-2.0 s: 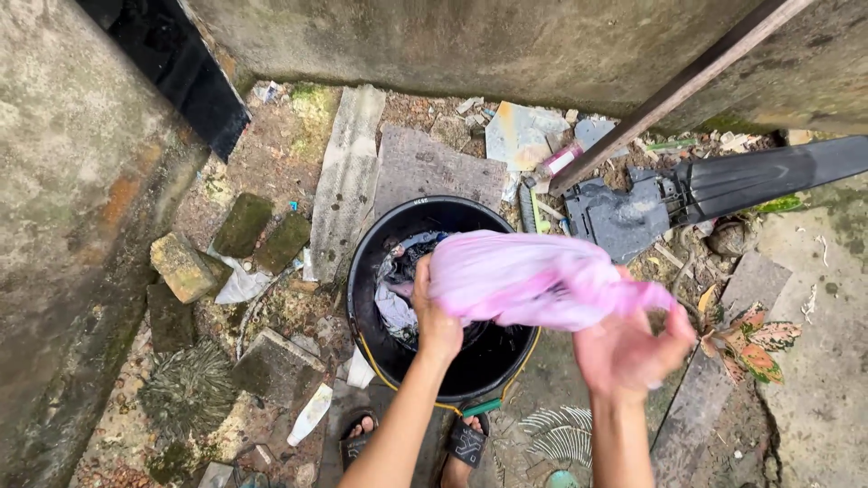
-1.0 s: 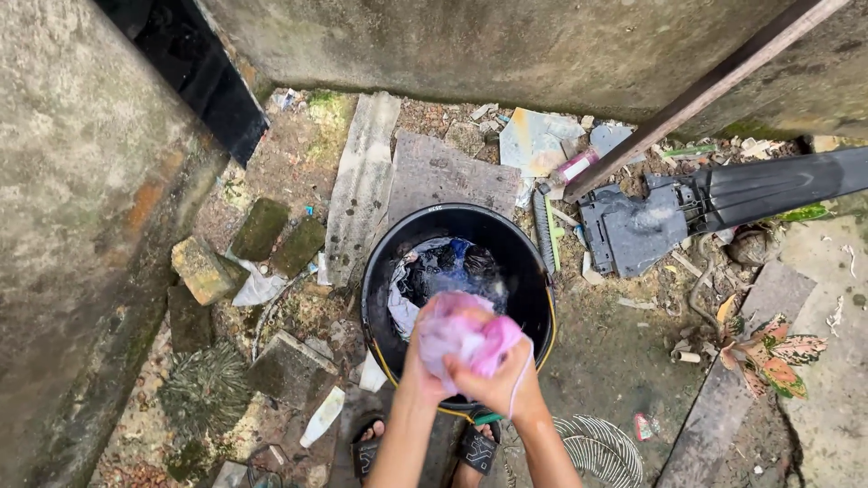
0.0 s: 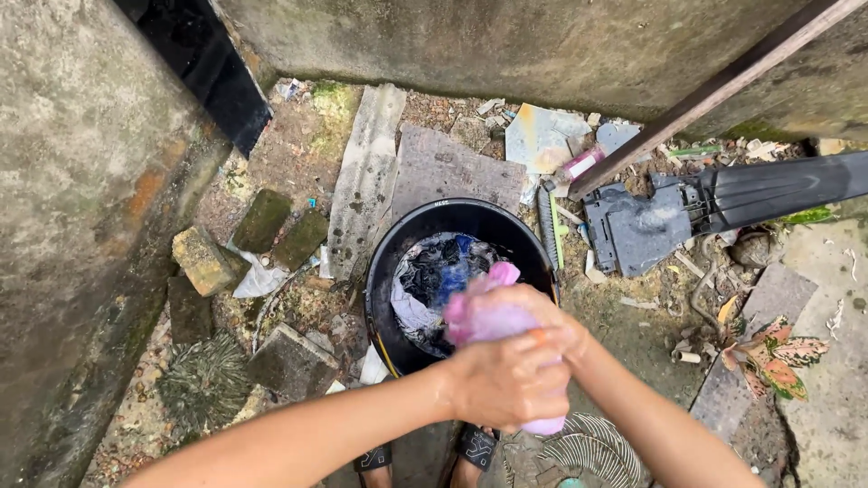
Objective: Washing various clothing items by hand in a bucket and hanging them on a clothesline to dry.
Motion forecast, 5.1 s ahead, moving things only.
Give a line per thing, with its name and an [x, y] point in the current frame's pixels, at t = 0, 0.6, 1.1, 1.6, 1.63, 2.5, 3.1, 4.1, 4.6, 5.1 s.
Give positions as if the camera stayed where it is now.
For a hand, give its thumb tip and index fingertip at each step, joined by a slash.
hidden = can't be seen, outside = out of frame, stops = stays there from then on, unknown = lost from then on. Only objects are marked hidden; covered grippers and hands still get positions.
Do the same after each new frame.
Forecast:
pink printed T-shirt: [495, 323] [538, 347] [552, 362] [499, 351] [497, 352] [512, 282] outside hidden hidden hidden
left hand: [528, 421]/[554, 400] [606, 455]/[589, 441] [588, 481]/[611, 463] [534, 430]/[523, 425] [531, 427]/[522, 423] [474, 334]/[477, 281] outside unknown
right hand: [488, 309]/[472, 307] [540, 282]/[464, 308] [582, 301]/[503, 325] [456, 332]/[473, 337] [456, 330]/[471, 334] [591, 206]/[531, 219] unknown

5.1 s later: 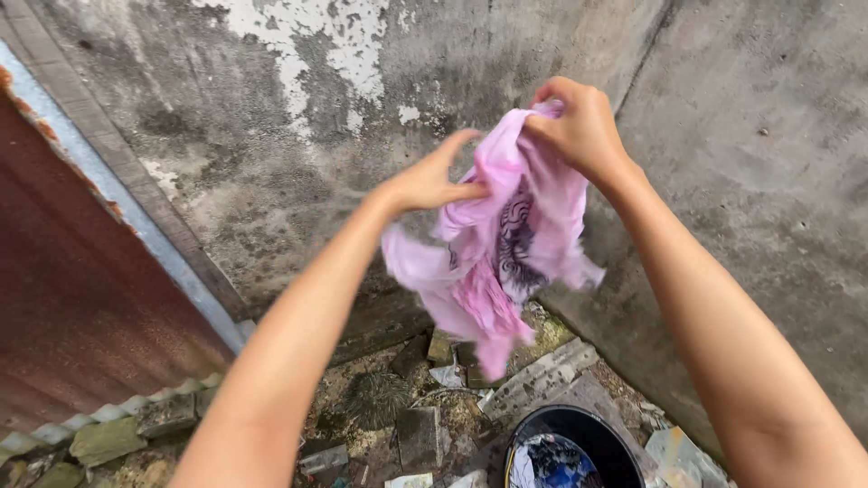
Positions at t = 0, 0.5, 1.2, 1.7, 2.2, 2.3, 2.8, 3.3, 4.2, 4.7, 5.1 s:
pink printed T-shirt: [499, 237] [498, 240] [430, 222] [385, 291] [359, 260] [344, 272] [344, 293] [361, 301] [355, 231] [321, 97] outside
left hand: [475, 191]/[466, 142] [451, 161]/[448, 146] [377, 88]/[371, 78] [187, 243]/[190, 244] [105, 237]/[124, 233] [111, 228]/[134, 221] [188, 140]/[177, 137] [158, 249]/[143, 217] [50, 130]/[69, 129] outside outside
right hand: [533, 119]/[542, 104] [570, 82]/[555, 66] [529, 213]/[528, 217] [524, 133]/[518, 134] [539, 130]/[525, 123] [520, 133]/[512, 142] [461, 185]/[465, 177] [495, 195]/[501, 201] [561, 83]/[554, 77] [503, 2]/outside outside

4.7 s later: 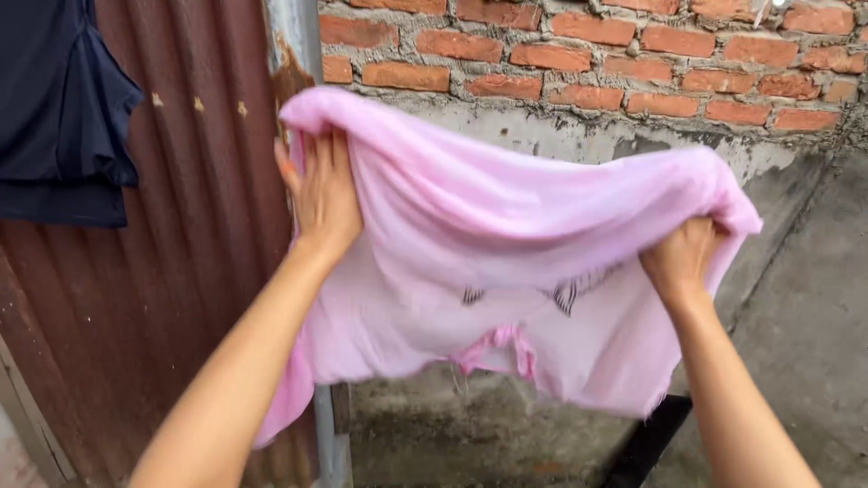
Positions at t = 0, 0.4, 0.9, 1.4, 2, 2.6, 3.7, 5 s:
pink printed T-shirt: [502, 258] [523, 112] [568, 87] [493, 144] [516, 136] [458, 109] [425, 103] [425, 103]
left hand: [358, 169]/[330, 114] outside [384, 7]/[379, 14] [337, 6]/outside [286, 14]/[277, 18] outside [662, 57]/[674, 15] outside
right hand: [680, 213]/[690, 197] [691, 59]/[707, 53] outside [693, 35]/[693, 45] [727, 51]/[733, 60] [706, 0]/[704, 2] [719, 53]/outside outside

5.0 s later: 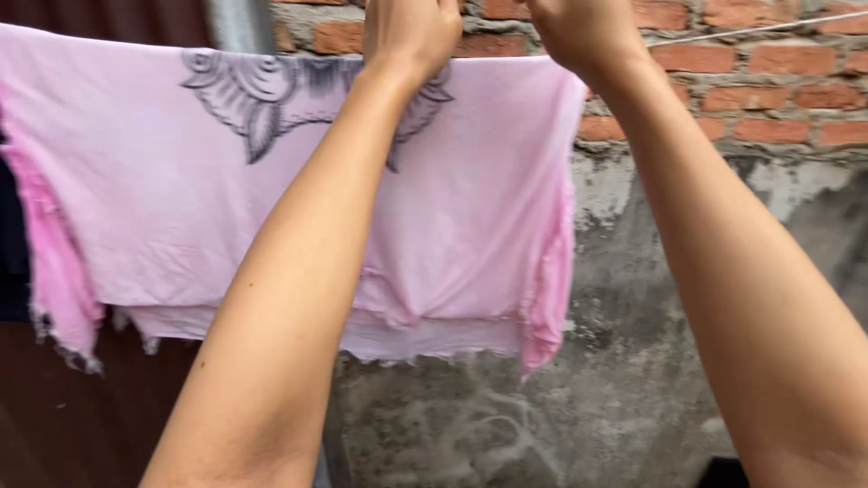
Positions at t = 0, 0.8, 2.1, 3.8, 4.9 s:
pink printed T-shirt: [278, 197] [228, 211] [239, 211] [316, 211] [510, 324]
white plastic clothespin: hidden outside [89, 11] [39, 59] hidden
left hand: outside/[436, 5] [39, 33]/[30, 43] [65, 27]/[84, 28] [132, 47]/[102, 6] outside
right hand: [559, 2]/[555, 13] outside outside [141, 45]/[143, 2] outside

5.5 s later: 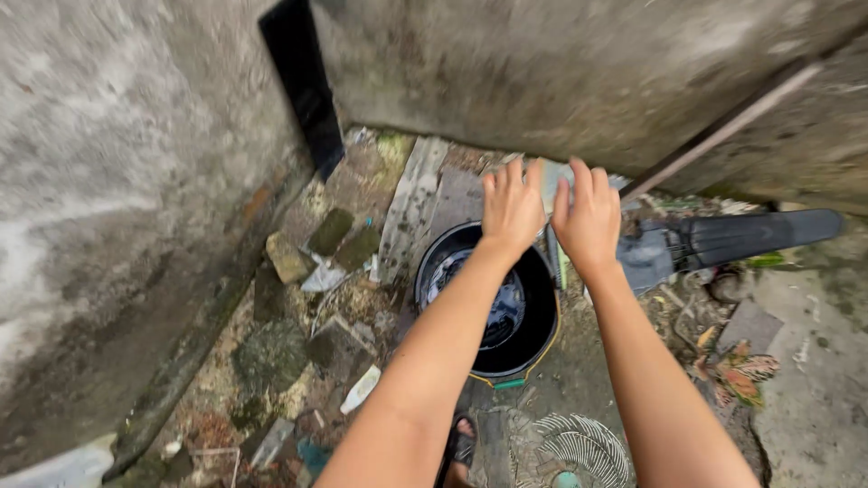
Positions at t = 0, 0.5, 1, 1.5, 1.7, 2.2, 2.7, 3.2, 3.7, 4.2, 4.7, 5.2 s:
black garment: [496, 328] [496, 328] [488, 326] [488, 297] [477, 294] [463, 297] [474, 307] [471, 315] [471, 332] [472, 300] [502, 293] [499, 291]
left hand: [533, 190]/[534, 158] [483, 322]/[488, 309] [468, 328]/[471, 324] [479, 284]/[479, 288] [460, 293]/[451, 282] [462, 322]/[460, 324] [478, 285]/[475, 277] [466, 303]/[465, 296] [465, 313]/[463, 310] [522, 310]/[519, 310] [623, 281]/[607, 288] [437, 251]/[433, 233]
right hand: [562, 181]/[572, 160] [518, 318]/[524, 308] [505, 331]/[507, 320] [496, 317]/[507, 317] [485, 333]/[490, 326] [481, 305]/[489, 295] [500, 304]/[503, 298] [477, 312]/[491, 295] [473, 331]/[481, 313] [483, 341]/[486, 330] [501, 301]/[502, 296] [533, 309]/[532, 268]

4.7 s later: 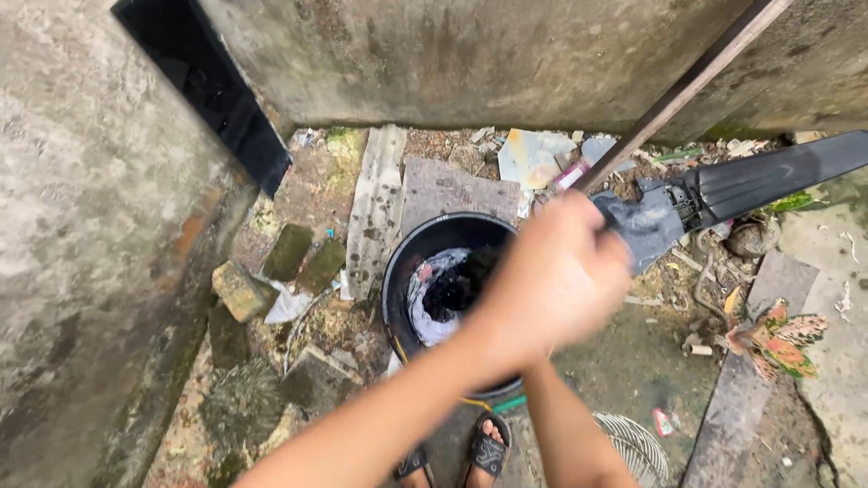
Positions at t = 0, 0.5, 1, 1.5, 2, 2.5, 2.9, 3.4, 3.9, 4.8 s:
black garment: [464, 285] [462, 281] [522, 273] [531, 306] [469, 302] [507, 302] [527, 291] [547, 309] [497, 345] [564, 303]
left hand: [607, 245]/[588, 258] [389, 245]/[382, 225] [477, 300]/[449, 268] [511, 328]/[477, 268] [421, 374]/[401, 322] [444, 277]/[472, 270] [496, 287]/[467, 223] [566, 390]/[570, 367] [537, 419]/[528, 413] [560, 345]/[571, 299]
right hand: [483, 290]/[484, 283] [510, 297]/[500, 246] [642, 315]/[608, 247] [579, 307]/[548, 280] [507, 295]/[502, 263] [590, 301]/[571, 252] [648, 319]/[584, 282] [536, 253]/[515, 255] [452, 326]/[464, 321] [578, 239]/[504, 243]

